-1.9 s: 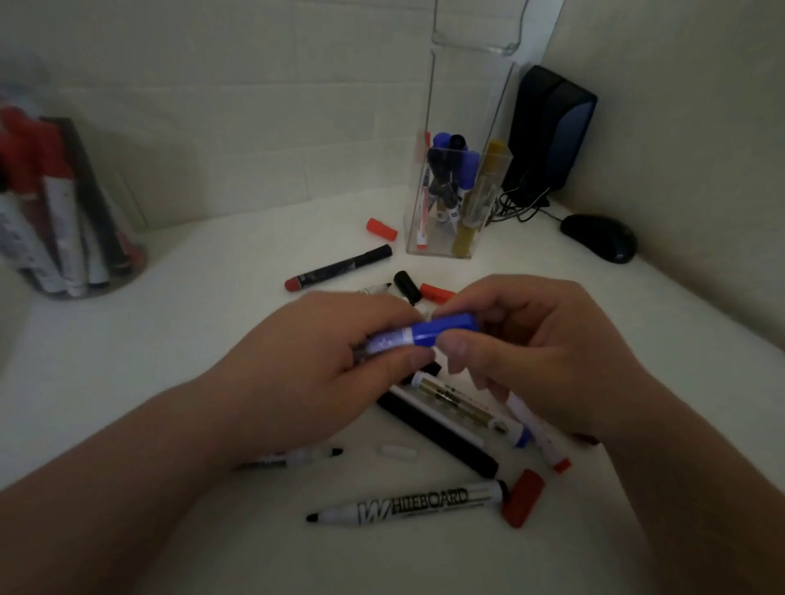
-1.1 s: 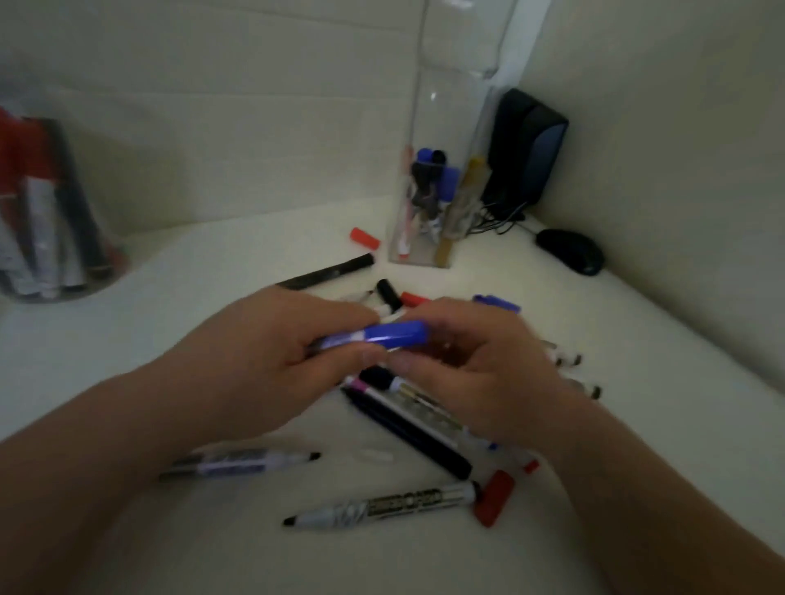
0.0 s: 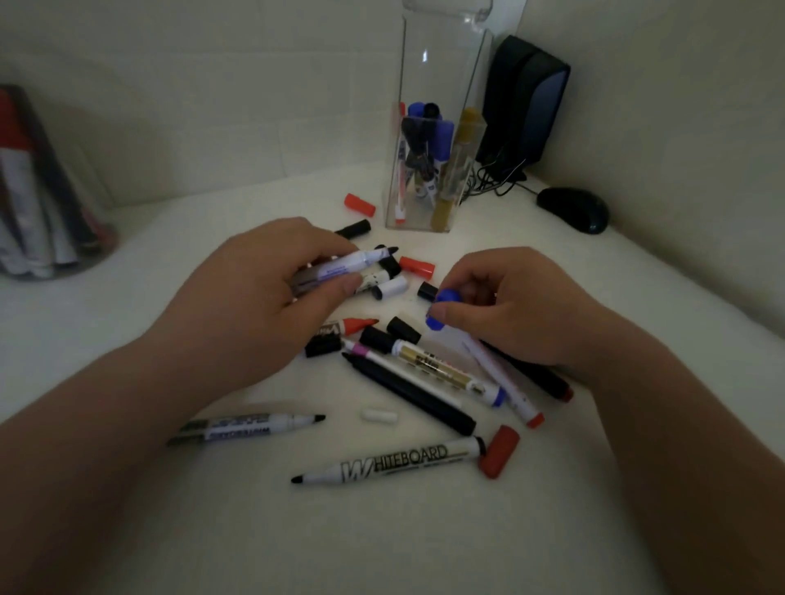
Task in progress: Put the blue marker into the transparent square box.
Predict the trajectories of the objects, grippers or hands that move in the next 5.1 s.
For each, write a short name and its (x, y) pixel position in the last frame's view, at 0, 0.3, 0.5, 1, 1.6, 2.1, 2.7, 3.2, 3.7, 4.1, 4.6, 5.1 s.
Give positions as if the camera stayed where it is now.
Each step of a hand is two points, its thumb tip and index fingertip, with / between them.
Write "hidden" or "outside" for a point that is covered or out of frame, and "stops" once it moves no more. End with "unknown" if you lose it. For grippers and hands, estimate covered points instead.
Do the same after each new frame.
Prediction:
white marker with blue lettering: (325, 271) (306, 238) (296, 248) (308, 262) (323, 300) (314, 261) (270, 236) (308, 275) (342, 300) (341, 302) (348, 292) (412, 264)
blue marker cap: (442, 309) (428, 318) (421, 316) (413, 309) (413, 309) (413, 309) (413, 309) (413, 309) (413, 309) (413, 309) (413, 309) (426, 316)
gold-labelled marker with blue end: (442, 369) (442, 369) (442, 369) (442, 369) (428, 363) (421, 320) (417, 370) (417, 370) (438, 358) (512, 246) (536, 256) (541, 240)
white marker with large Whiteboard logo: (392, 462) (392, 462) (392, 462) (392, 462) (392, 462) (392, 462) (374, 460) (424, 506) stops
slim all-black marker: (410, 393) (410, 393) (410, 393) (410, 393) (410, 393) (410, 393) (351, 411) (381, 394) stops
thin white pen with pink band: (402, 374) (402, 374) (402, 374) (402, 374) (402, 374) (402, 374) (373, 379) (396, 381) stops
black marker cap: (378, 340) (378, 340) (378, 340) (378, 340) (378, 340) (377, 268) (342, 320) (319, 355) stops
left hand: (353, 271)/(355, 255) (307, 231)/(329, 242) (316, 233)/(322, 241) (340, 251)/(338, 254) (361, 293)/(322, 322) (365, 245)/(351, 282) (320, 232)/(322, 236) (367, 290)/(359, 274) (377, 324)/(352, 319) (375, 328)/(368, 315) (356, 298)/(378, 264) (434, 288)/(405, 281)
right hand: (432, 305)/(441, 301) (422, 325)/(427, 316) (420, 323)/(425, 311) (516, 235)/(516, 234) (415, 370)/(438, 369) (365, 347)/(380, 293) (361, 486)/(387, 480) (412, 362)/(433, 345) (437, 368)/(413, 338) (499, 265)/(502, 280) (502, 274)/(502, 264) (512, 258)/(506, 246)

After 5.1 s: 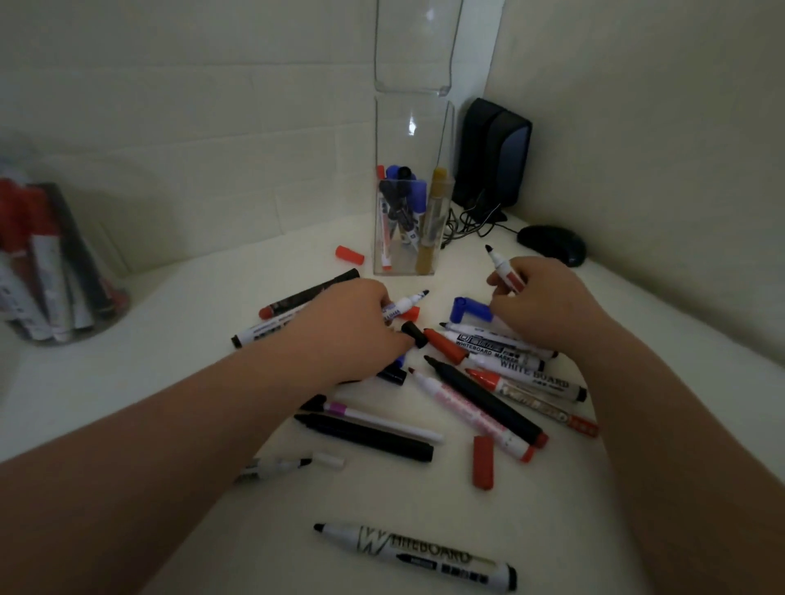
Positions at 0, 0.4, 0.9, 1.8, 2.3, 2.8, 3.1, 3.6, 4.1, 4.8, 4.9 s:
white marker with blue lettering: (392, 310) (404, 311) (289, 284) (311, 302) (326, 299) (297, 254) (269, 260) (280, 237) (240, 256) (305, 307) (314, 312)
blue marker cap: (400, 359) (373, 322) (337, 271) (368, 301) (376, 311) (477, 0) (429, 107) (425, 168) stops
gold-labelled marker with blue end: (514, 280) (508, 269) (407, 326) (408, 327) (420, 386) (437, 92) (420, 154) (415, 211) stops
blue marker cap: (478, 310) (478, 310) (478, 310) (478, 310) (478, 310) (478, 310) (478, 310) (478, 310) (471, 308) (439, 279) (422, 289)
left hand: (414, 331)/(387, 326) (395, 329)/(383, 331) (322, 271)/(332, 265) (366, 294)/(368, 284) (369, 285)/(383, 287) (297, 251)/(320, 257) (256, 217)/(289, 243) (268, 227)/(283, 243) (269, 240)/(275, 231) (345, 304)/(350, 284) (353, 309)/(358, 289)
right hand: (489, 297)/(483, 286) (508, 235)/(462, 258) (394, 315)/(376, 323) (389, 316)/(386, 349) (368, 317)/(376, 350) (455, 37)/outside (421, 97)/(424, 79) (483, 215)/(476, 209) (475, 312)/(466, 292) (452, 288)/(448, 264) (436, 299)/(432, 271)

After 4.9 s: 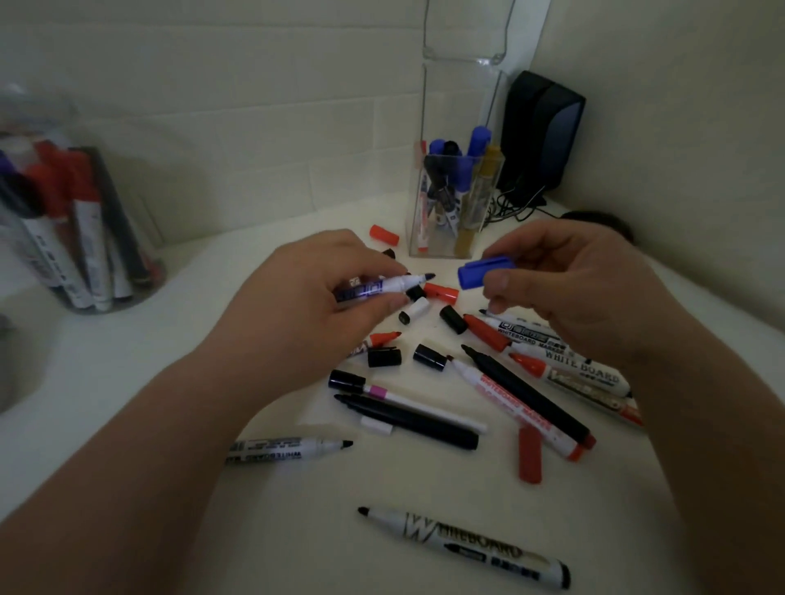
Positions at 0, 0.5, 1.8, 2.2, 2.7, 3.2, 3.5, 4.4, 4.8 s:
white marker with blue lettering: (362, 291) (375, 309) (382, 301) (374, 300) (284, 283) (305, 279) (320, 276) (357, 305) (169, 249)
blue marker cap: (486, 271) (444, 298) (431, 282) (422, 278) (266, 233) (298, 217) (305, 208) (361, 233) (165, 178)
white marker with large Whiteboard logo: (466, 545) (466, 545) (466, 545) (466, 545) (466, 545) (466, 545) (460, 553) (467, 325) (439, 394)
thin white pen with pink band: (424, 409) (424, 409) (424, 409) (424, 409) (424, 409) (424, 409) (424, 409) (424, 409) (414, 388)
left hand: (404, 290)/(408, 269) (422, 314)/(422, 293) (415, 294)/(411, 303) (408, 295)/(407, 309) (280, 182)/(268, 273) (286, 167)/(331, 253) (303, 189)/(348, 239) (357, 216)/(396, 268) (186, 147)/(173, 223)
right hand: (494, 283)/(488, 253) (449, 310)/(442, 281) (509, 278)/(514, 264) (489, 293)/(488, 278) (485, 291)/(487, 274) (407, 419)/(439, 398) (413, 570)/(443, 540) (467, 301)/(443, 293) (400, 369)/(438, 378)

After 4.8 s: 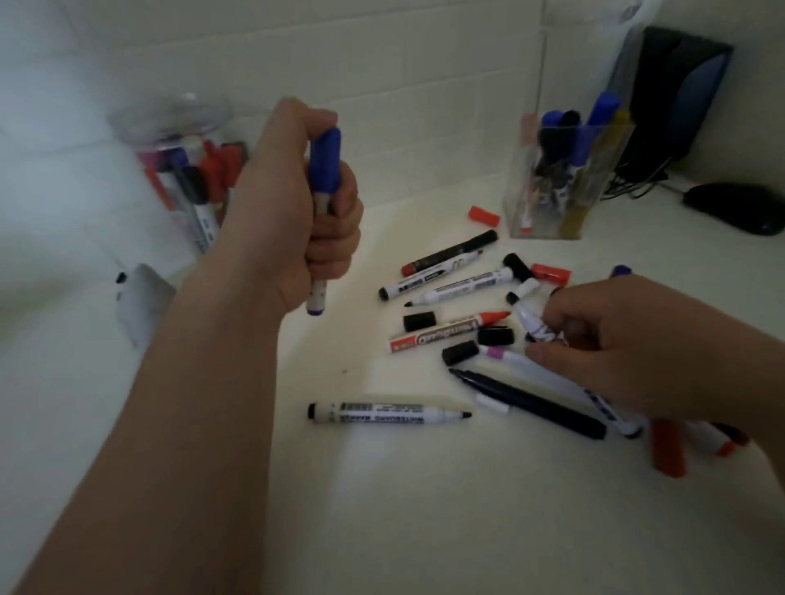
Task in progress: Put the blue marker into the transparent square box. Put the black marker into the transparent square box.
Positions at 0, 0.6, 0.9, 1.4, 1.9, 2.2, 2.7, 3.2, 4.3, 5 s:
white marker with blue lettering: (320, 224) (370, 256) (370, 245) (375, 260) (378, 271) (382, 282) stops
blue marker cap: (324, 159) (395, 199) (390, 232) (391, 254) (398, 254) stops
white marker with large Whiteboard logo: (574, 371) (528, 371) (544, 373) (575, 375) stops
white marker with black label and barcode: (386, 413) (386, 413) (386, 413) (420, 427) (466, 408) (471, 411) (464, 328) (476, 273) (485, 281) (484, 276)
glossy black marker cap: (545, 337) (545, 337) (545, 337) (545, 337) (545, 337) (545, 337) (547, 332) (634, 230) (633, 256) (609, 238)
slim all-black marker: (527, 402) (526, 403) (531, 397) (539, 387) stops
thin white pen with pink band: (534, 367) (511, 353) (566, 356) stops
left hand: (340, 130)/(330, 200) (386, 199)/(405, 215) (390, 240)/(382, 225) (389, 257)/(376, 241) (455, 237)/(449, 244) (505, 438)/(494, 392) (501, 333)/(493, 321) (539, 269)/(563, 245) (543, 276)/(565, 255) (544, 272)/(561, 243)
right hand: (525, 345)/(568, 356) (494, 363)/(510, 353) (427, 463)/(406, 392) (441, 411)/(461, 421) (492, 414)/(491, 398) (610, 335)/(628, 343) (529, 332)/(528, 318) (622, 248)/(602, 229) (611, 271)/(602, 244) (632, 246)/(624, 211)

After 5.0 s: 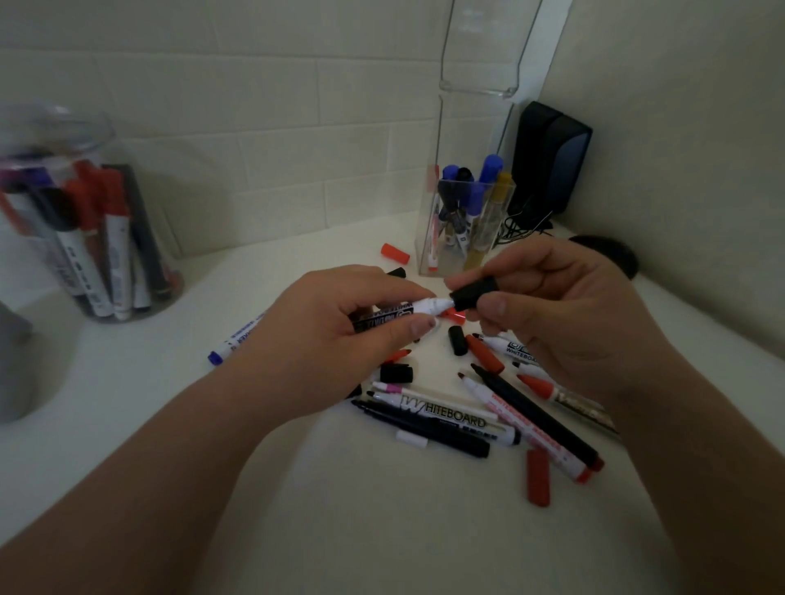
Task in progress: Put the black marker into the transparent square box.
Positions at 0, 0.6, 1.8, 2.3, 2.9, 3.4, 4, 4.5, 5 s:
white marker with black label and barcode: (378, 319) (383, 327) (305, 296) (341, 396) (410, 466) (374, 489) (362, 490) (378, 400) (414, 403)
glossy black marker cap: (473, 293) (453, 320) (311, 245) (392, 346) (451, 462) (472, 413) stops
black marker with red end: (537, 416) (537, 416) (537, 416) (537, 416) (538, 414) (532, 369) (420, 549) (437, 450) (534, 305)
black marker cap: (396, 373) (396, 373) (396, 373) (396, 373) (401, 371) (405, 369) (356, 266) (246, 231) (403, 299)
slim all-black marker: (422, 428) (422, 428) (422, 428) (422, 428) (422, 428) (422, 428) (368, 446) (394, 380) (433, 385)
left hand: (425, 319)/(441, 292) (432, 325)/(446, 309) (319, 205)/(294, 292) (406, 363)/(382, 387) (447, 484)/(455, 434) (403, 364)/(423, 339) (359, 265)/(371, 243) (236, 212)/(229, 205) (407, 292)/(430, 296)
right hand: (490, 301)/(484, 270) (454, 329)/(452, 317) (506, 369)/(523, 377) (496, 379)/(515, 381) (512, 402)/(539, 407) (504, 357)/(527, 361) (391, 533)/(412, 526) (411, 451)/(394, 443) (523, 304)/(506, 299)

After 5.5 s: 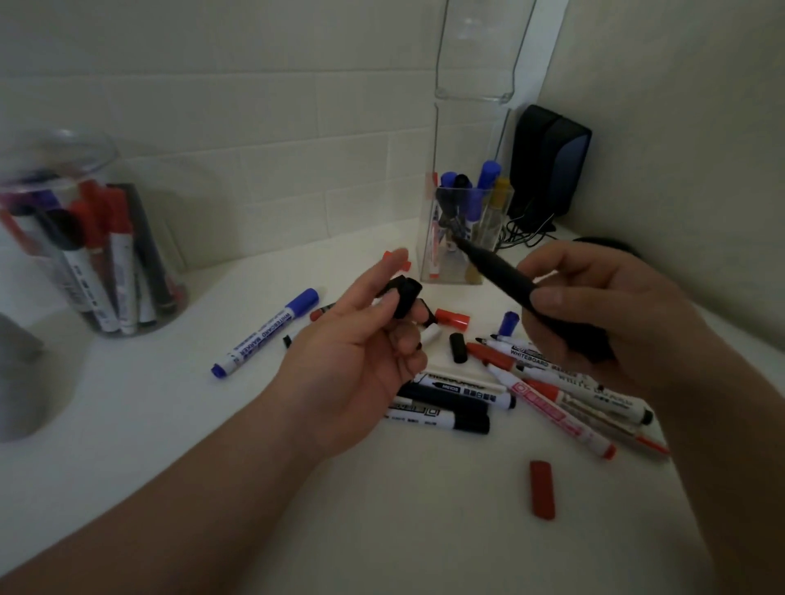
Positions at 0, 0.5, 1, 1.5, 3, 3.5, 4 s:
black marker with red end: (540, 303) (505, 343) (516, 332) (515, 339) (506, 324) (497, 325) (486, 343)
black marker cap: (400, 296) (394, 291) (392, 288) (413, 306) (429, 440) (439, 447) (439, 454)
small black marker cap: (457, 347) (457, 347) (457, 347) (457, 347) (459, 348) (455, 329) (446, 352)
left hand: (400, 298)/(423, 261) (377, 277)/(390, 275) (401, 297)/(404, 270) (425, 321)/(434, 300) (460, 464)/(469, 431) (459, 465)/(485, 417) (322, 338)/(295, 340)
right hand: (549, 309)/(512, 293) (498, 344)/(467, 323) (511, 340)/(480, 313) (518, 345)/(477, 314) (460, 336)/(473, 324) (441, 341)/(448, 320) (443, 365)/(436, 340)

